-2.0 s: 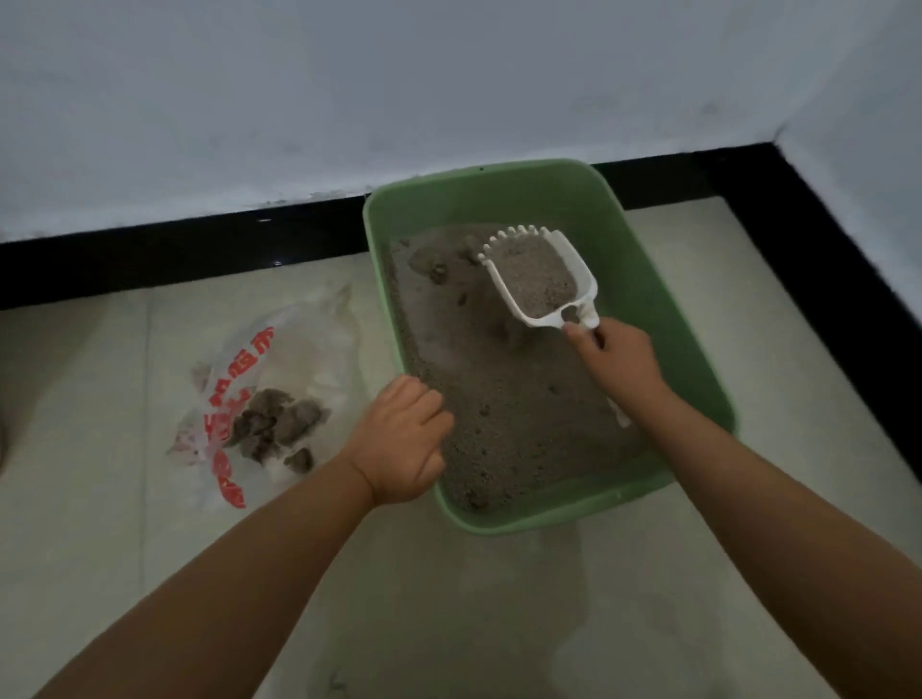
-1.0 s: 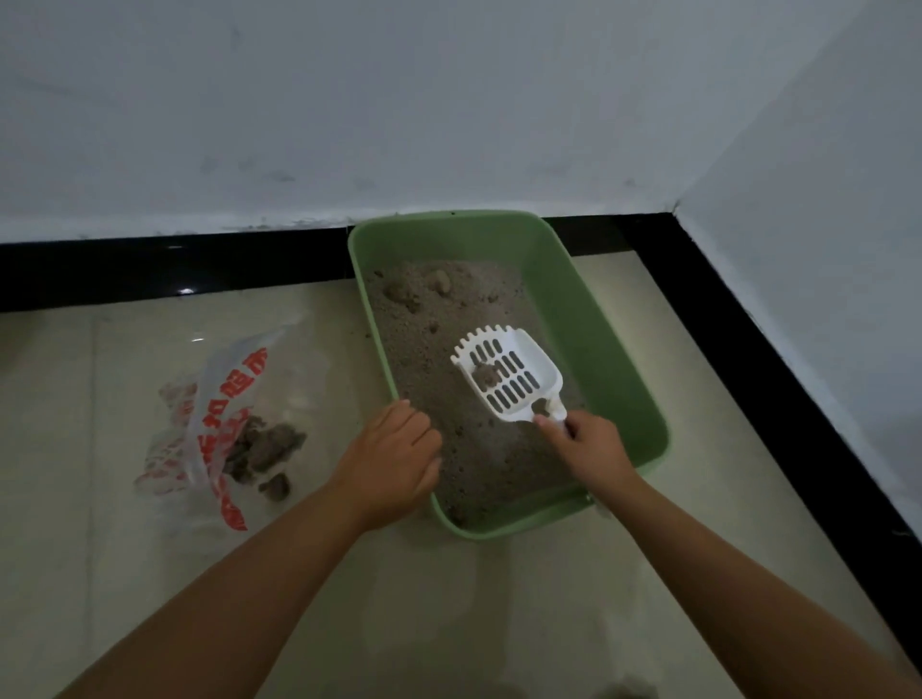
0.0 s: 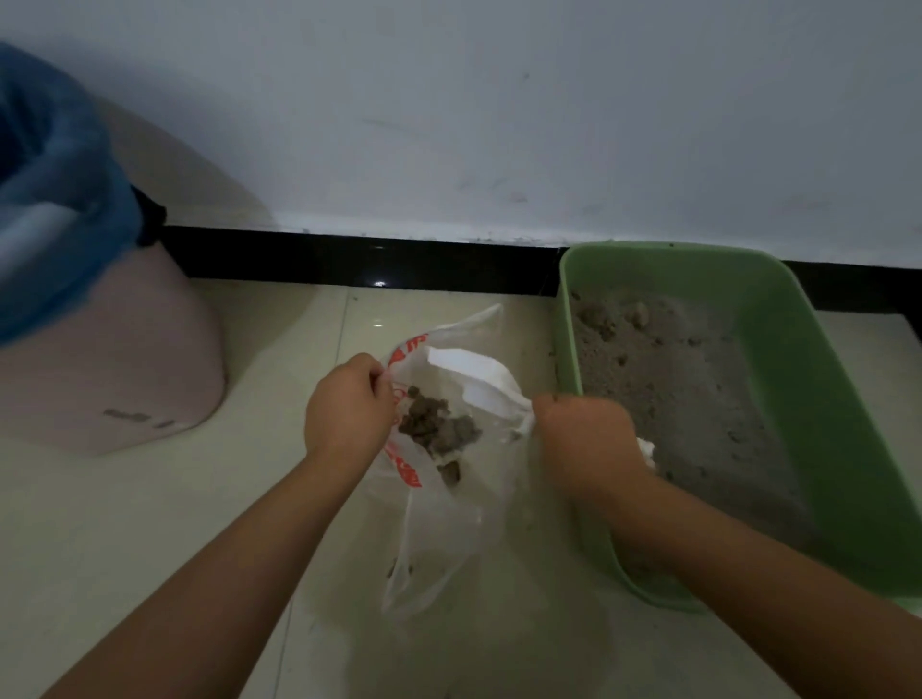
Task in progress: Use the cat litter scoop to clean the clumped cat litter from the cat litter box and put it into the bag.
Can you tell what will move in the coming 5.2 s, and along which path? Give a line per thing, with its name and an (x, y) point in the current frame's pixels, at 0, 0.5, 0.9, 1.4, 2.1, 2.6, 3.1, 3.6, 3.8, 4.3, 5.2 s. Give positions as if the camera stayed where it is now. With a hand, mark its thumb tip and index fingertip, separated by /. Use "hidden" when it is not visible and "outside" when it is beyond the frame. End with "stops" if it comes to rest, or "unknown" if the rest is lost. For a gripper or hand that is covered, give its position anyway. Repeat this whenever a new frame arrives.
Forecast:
white slotted litter scoop: (483, 385) (691, 372) (659, 356) (630, 330) (699, 382) (685, 388) (663, 367) (497, 424) (460, 411) (555, 355) (739, 338)
clear plastic bag with red print: (439, 447) (436, 400) (436, 400) (436, 400) (436, 400) (436, 400) (454, 448) (438, 454) (434, 455) (443, 446) (432, 389)
left hand: (376, 363)/(377, 372) (584, 403)/(564, 415) (598, 423)/(580, 419) (599, 425)/(598, 416) (602, 423)/(581, 421) (588, 443)/(570, 428) (462, 374)/(455, 344) (417, 375)/(418, 375) (401, 372)/(402, 373) (415, 349)/(409, 325) (592, 377)/(574, 380)
right hand: (538, 417)/(531, 403) (710, 392)/(744, 424) (670, 367)/(711, 393) (638, 364)/(664, 385) (719, 416)/(763, 448) (708, 427)/(747, 460) (691, 414)/(726, 447) (538, 445)/(542, 449) (515, 439)/(499, 432) (617, 388)/(618, 402) (765, 337)/(784, 362)

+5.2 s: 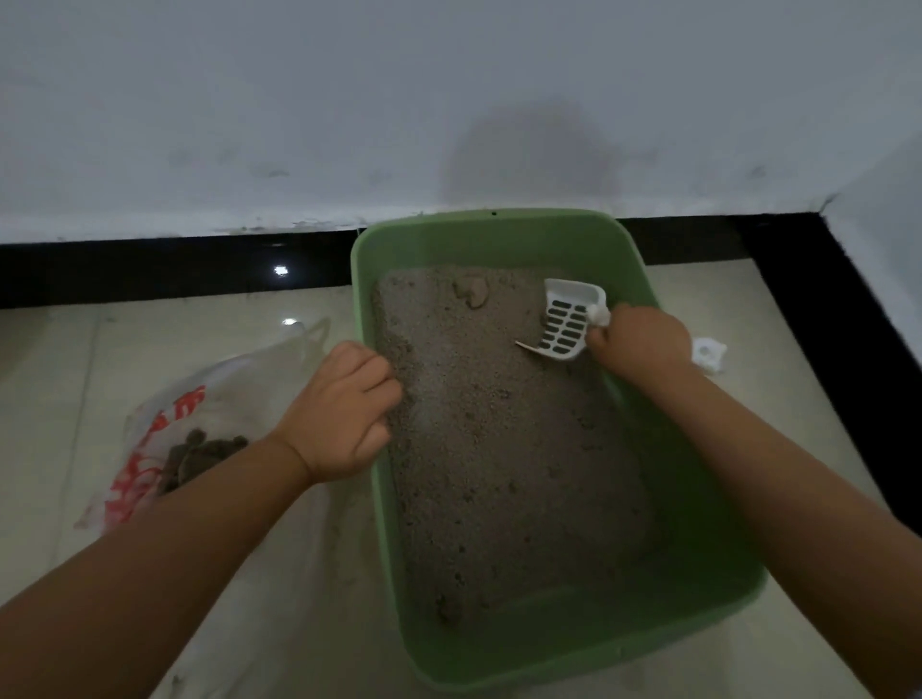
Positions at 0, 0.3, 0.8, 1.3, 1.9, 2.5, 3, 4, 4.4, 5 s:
white slotted litter scoop: (571, 321) (527, 317) (475, 328) (504, 368) (511, 376) (283, 459) (186, 450) (582, 426) (487, 386) (491, 341)
clear plastic bag with red print: (209, 432) (209, 432) (209, 432) (209, 432) (209, 432) (219, 510) (204, 519) (187, 471) stops
left hand: (385, 405)/(373, 407) (387, 407)/(376, 407) (386, 407)/(377, 406) (380, 408)/(368, 410) (380, 433)/(368, 441) (88, 417)/(103, 411) (41, 422)/(64, 422) (399, 459)/(390, 456) (405, 465)/(395, 456) (397, 462)/(389, 457)
right hand: (597, 318)/(616, 345) (544, 315)/(565, 332) (505, 343)/(516, 369) (544, 393)/(553, 402) (556, 412)/(563, 435) (326, 452)/(357, 454) (291, 483)/(275, 447) (618, 425)/(632, 455) (491, 395)/(497, 410) (520, 374)/(531, 382)

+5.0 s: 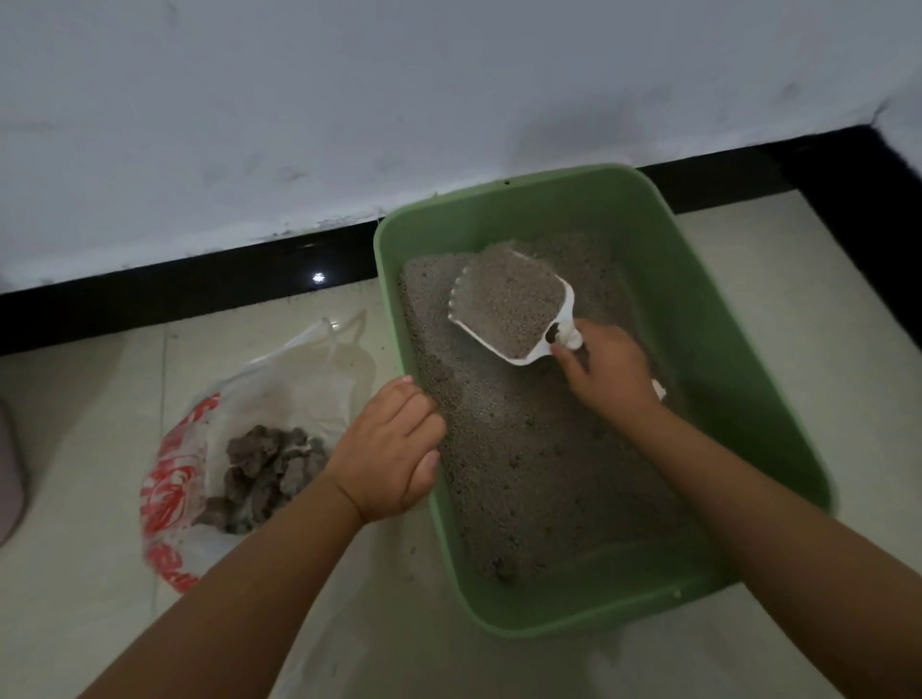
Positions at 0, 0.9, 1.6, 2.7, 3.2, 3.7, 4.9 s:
white slotted litter scoop: (520, 308) (560, 372) (541, 511) (615, 376) (502, 315) (511, 287) (531, 341)
left hand: (438, 430)/(432, 428) (435, 443)/(431, 435) (434, 436)/(424, 428) (432, 409)/(420, 413) stops
right hand: (552, 337)/(566, 344) (615, 383)/(614, 388) (632, 538)/(607, 497) (649, 387)/(656, 399) (507, 311)/(506, 313) (531, 322)/(529, 324) (571, 372)/(584, 391)

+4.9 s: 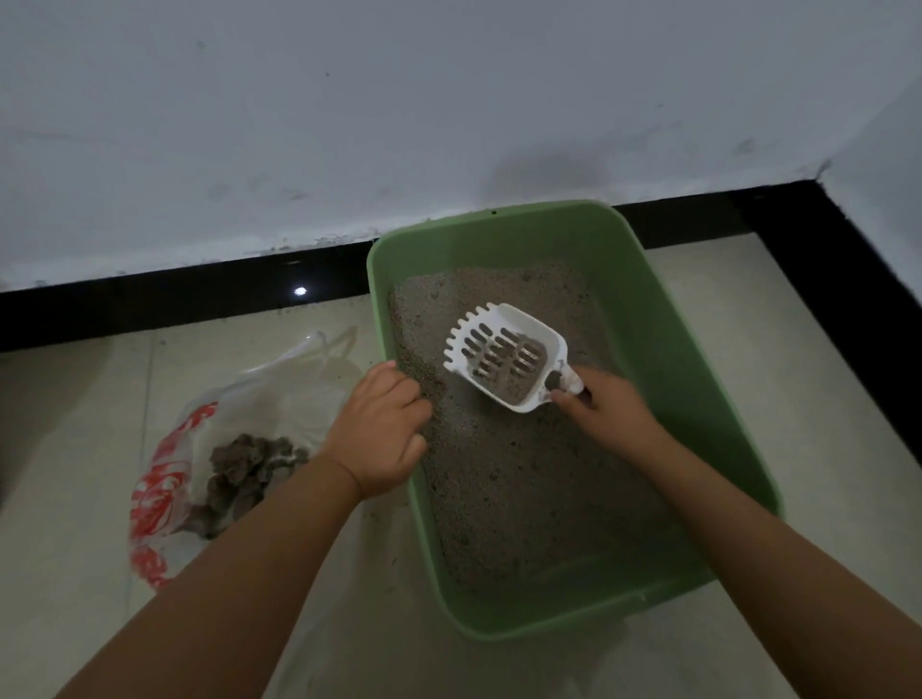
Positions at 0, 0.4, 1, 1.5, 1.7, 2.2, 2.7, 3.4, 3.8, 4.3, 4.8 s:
white slotted litter scoop: (513, 359) (530, 345) (463, 368) (231, 455) (223, 450) (542, 370) (610, 353) (487, 317) (479, 313) (544, 308) (558, 340)
clear plastic bag with red print: (241, 461) (241, 461) (272, 495) (253, 510) (252, 507) (239, 454) stops
left hand: (415, 420)/(406, 424) (416, 416)/(404, 423) (236, 403)/(221, 357) (125, 407)/(145, 405) (109, 405)/(131, 400) (312, 401)/(317, 395) (412, 383)/(399, 389) (415, 380)/(404, 387) (409, 379)/(400, 386) (407, 376)/(399, 385) (429, 429)/(418, 425)
right hand: (549, 389)/(561, 408) (566, 377)/(563, 377) (515, 396)/(505, 382) (345, 546)/(324, 489) (327, 490)/(333, 492) (581, 386)/(601, 403) (638, 364)/(644, 373) (489, 324)/(514, 332) (482, 329)/(496, 334) (570, 351)/(572, 359) (590, 385)/(588, 378)

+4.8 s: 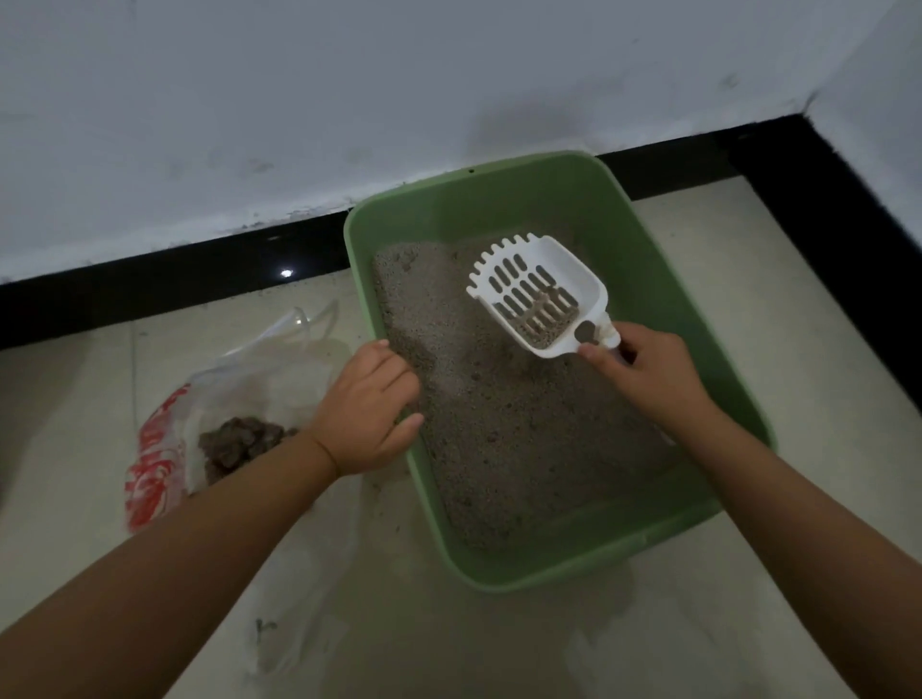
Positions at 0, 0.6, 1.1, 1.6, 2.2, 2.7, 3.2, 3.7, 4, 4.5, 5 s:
white slotted litter scoop: (545, 300) (628, 405) (508, 422) (524, 339) (588, 433) (453, 339) (441, 314) (438, 272) (458, 291) (515, 379) (470, 382)
right hand: (579, 342)/(578, 336) (653, 396)/(685, 413) (524, 428)/(539, 436) (559, 365)/(572, 370) (625, 439)/(637, 451) (447, 336)/(458, 342) (436, 325)/(457, 335) (451, 319)/(467, 320) (483, 333)/(493, 329) (545, 405)/(559, 414) (476, 402)/(491, 410)

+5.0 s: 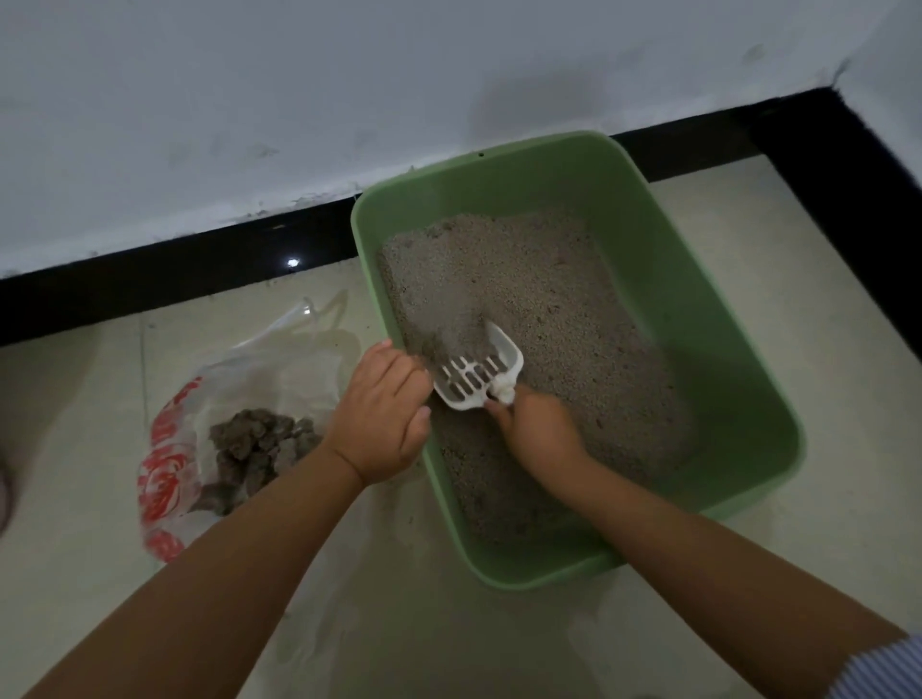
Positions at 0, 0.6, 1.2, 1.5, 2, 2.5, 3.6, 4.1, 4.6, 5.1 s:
white slotted litter scoop: (480, 373) (499, 283) (540, 335) (517, 351) (390, 361) (266, 378) (307, 295) (485, 386) stops
clear plastic bag with red print: (248, 437) (248, 437) (248, 437) (248, 437) (211, 481) (180, 508) (190, 506) (214, 493) stops
left hand: (424, 395)/(421, 391) (421, 393)/(418, 389) (432, 407)/(411, 399) (289, 412)/(268, 345) outside (70, 474)/(17, 411) (97, 502)/(83, 477) (93, 504)/(94, 523) (37, 475)/(55, 498) (55, 455)/(71, 459)
right hand: (486, 393)/(501, 401) (526, 328)/(538, 337) (577, 371)/(604, 406) (556, 390)/(580, 429) (434, 399)/(451, 421) (260, 408)/(305, 397) (350, 355)/(355, 383) (487, 426)/(504, 402) (309, 425)/(312, 413) (255, 408)/(256, 384)

